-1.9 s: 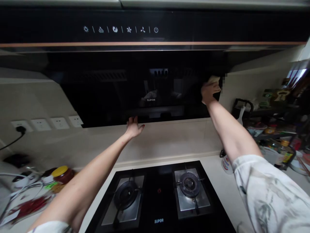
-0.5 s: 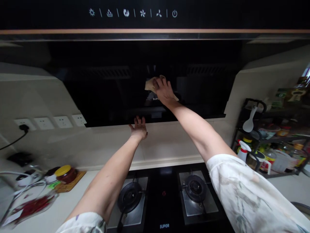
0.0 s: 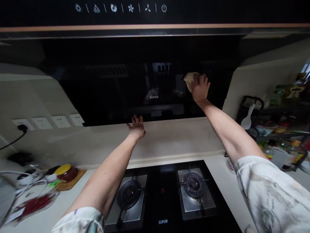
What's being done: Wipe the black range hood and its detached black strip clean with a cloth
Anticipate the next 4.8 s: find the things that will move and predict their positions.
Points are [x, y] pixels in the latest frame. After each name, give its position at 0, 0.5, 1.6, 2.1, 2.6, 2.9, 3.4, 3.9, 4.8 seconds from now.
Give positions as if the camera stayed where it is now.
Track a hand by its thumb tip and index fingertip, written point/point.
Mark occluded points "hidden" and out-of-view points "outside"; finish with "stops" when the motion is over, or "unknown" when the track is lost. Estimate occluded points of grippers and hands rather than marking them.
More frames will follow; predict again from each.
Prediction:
beige cleaning cloth: [191, 80] [174, 79] [171, 80] [165, 79] [161, 77] [161, 84] [157, 85] [162, 84] [187, 82]
right hand: [191, 81]/[193, 75] [175, 80]/[176, 73] [174, 79]/[172, 74] [170, 78]/[170, 70] [167, 77]/[165, 69] [167, 83]/[165, 77] [160, 85]/[158, 78] [165, 82]/[162, 74] [193, 81]/[193, 73]

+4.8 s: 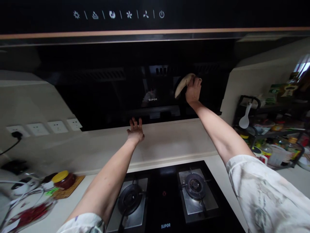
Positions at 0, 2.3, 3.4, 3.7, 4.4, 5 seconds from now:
beige cleaning cloth: [185, 83] [179, 83] [175, 80] [173, 86] [175, 91] [180, 115]
right hand: [191, 82]/[191, 74] [181, 82]/[179, 79] [178, 72]/[175, 73] [175, 78]/[173, 78] [178, 84]/[177, 81] [181, 113]/[178, 110]

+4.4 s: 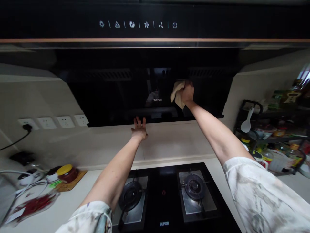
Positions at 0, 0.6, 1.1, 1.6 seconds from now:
beige cleaning cloth: [179, 93] [183, 116] [179, 114] [194, 112]
right hand: [183, 87]/[181, 83] [183, 114]/[181, 112] [178, 112]/[181, 109] [183, 114]/[184, 109]

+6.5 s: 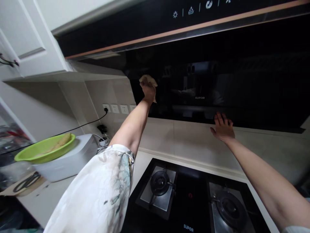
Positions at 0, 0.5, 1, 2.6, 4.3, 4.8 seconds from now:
beige cleaning cloth: [149, 82] [150, 82] [151, 81] [160, 80] [164, 81] [166, 81]

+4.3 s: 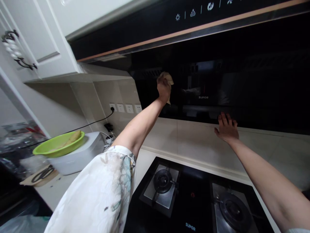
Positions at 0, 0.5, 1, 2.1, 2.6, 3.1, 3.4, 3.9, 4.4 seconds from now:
beige cleaning cloth: [167, 81] [170, 81] [169, 79] [174, 79] [178, 81] [180, 79] [180, 76] [185, 74] [187, 77]
left hand: [165, 77]/[166, 72] [167, 79]/[167, 73] [164, 73]/[167, 72] [170, 72]/[172, 72] [179, 79]/[178, 75] [181, 75]/[181, 72] [180, 72]/[180, 69] [185, 73]/[184, 68] [187, 73]/[186, 69]

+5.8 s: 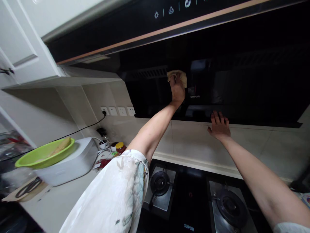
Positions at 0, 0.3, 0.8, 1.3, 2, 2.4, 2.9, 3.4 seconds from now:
beige cleaning cloth: [179, 77] [179, 75] [183, 72] [184, 74] [185, 76] [185, 82] [180, 85] [175, 87]
left hand: [180, 80]/[181, 72] [181, 79]/[180, 69] [182, 77]/[187, 68] [183, 81]/[187, 73] [185, 83]/[190, 76] [184, 88]/[191, 81] unknown

